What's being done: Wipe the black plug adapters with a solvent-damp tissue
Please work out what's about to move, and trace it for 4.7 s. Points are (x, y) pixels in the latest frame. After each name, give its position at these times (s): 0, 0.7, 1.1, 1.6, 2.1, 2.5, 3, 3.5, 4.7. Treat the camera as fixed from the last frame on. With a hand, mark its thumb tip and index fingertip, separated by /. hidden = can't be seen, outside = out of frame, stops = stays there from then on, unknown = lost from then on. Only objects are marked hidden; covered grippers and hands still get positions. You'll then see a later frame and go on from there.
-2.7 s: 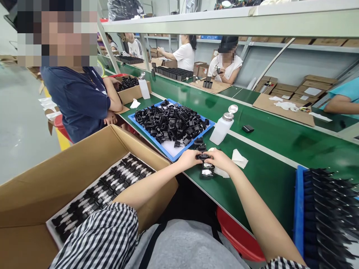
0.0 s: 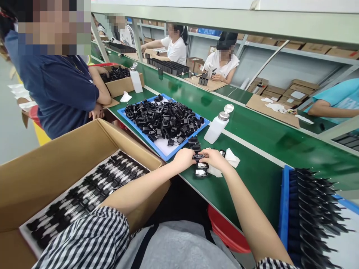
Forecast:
bunch of black plug adapters: (197, 153) (197, 153) (196, 153) (194, 151) (229, 147) outside (336, 255) hidden hidden
black two-pin plug cap: (211, 150) (211, 150) (211, 150) (211, 150) (211, 150) (211, 150) (211, 150) (211, 150) (209, 159)
left hand: (195, 162)/(194, 158) (196, 164)/(193, 156) (196, 163)/(194, 159) (194, 165)/(190, 146) (225, 160)/(222, 135) (221, 168)/(217, 159) (203, 164)/(198, 164) (188, 145)/(188, 139) (201, 169)/(202, 162)
right hand: (200, 160)/(197, 155) (201, 160)/(198, 156) (202, 160)/(200, 157) (197, 161)/(197, 142) (224, 165)/(228, 138) (357, 260)/outside (321, 247)/(322, 240) unknown

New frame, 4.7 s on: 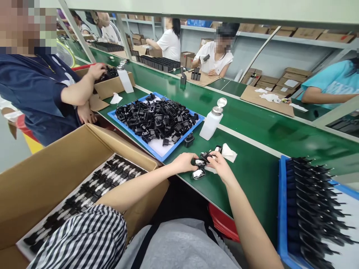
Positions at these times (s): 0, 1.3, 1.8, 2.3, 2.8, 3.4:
black adapter body with white insert: (200, 162) (198, 159) (201, 158) (202, 162) (204, 160) (203, 154)
left hand: (198, 168)/(199, 160) (196, 163)/(197, 150) (197, 162)/(195, 156) (195, 163)/(195, 159) (195, 164)/(197, 157) (192, 159)/(192, 156)
right hand: (208, 156)/(209, 155) (202, 159)/(200, 152) (202, 160)/(200, 154) (202, 163)/(203, 159) (204, 160)/(201, 159) (201, 157)/(198, 154)

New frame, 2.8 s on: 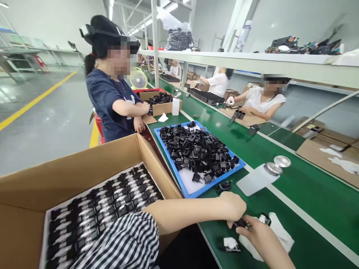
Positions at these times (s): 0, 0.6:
black adapter body with white insert: (240, 224) (240, 216)
black two-pin plug cap: (241, 222) (242, 214)
left hand: (229, 226)/(231, 216) (228, 218)/(227, 212)
right hand: (241, 224)/(236, 220) (237, 218)/(233, 211)

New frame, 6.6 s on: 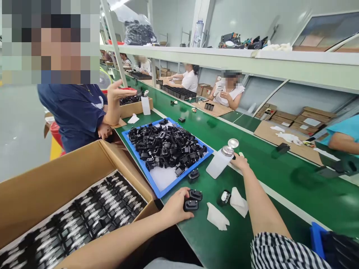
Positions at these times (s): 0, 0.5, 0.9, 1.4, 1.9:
black adapter body with white insert: (196, 196) (193, 197) (192, 193) (191, 189) (191, 189)
black two-pin plug cap: (196, 193) (193, 194) (192, 191) (191, 186) (191, 186)
black two-pin plug cap: (233, 157) (250, 164) (254, 179) (244, 187) (228, 196)
left hand: (191, 216)/(190, 197) (195, 215)/(194, 192) (201, 210)/(203, 195) (227, 204)/(225, 191) (223, 202)/(223, 188)
right hand: (230, 157)/(233, 153) (243, 165)/(245, 161) (261, 175)/(250, 175) (242, 190)/(244, 184) (230, 199)/(228, 192)

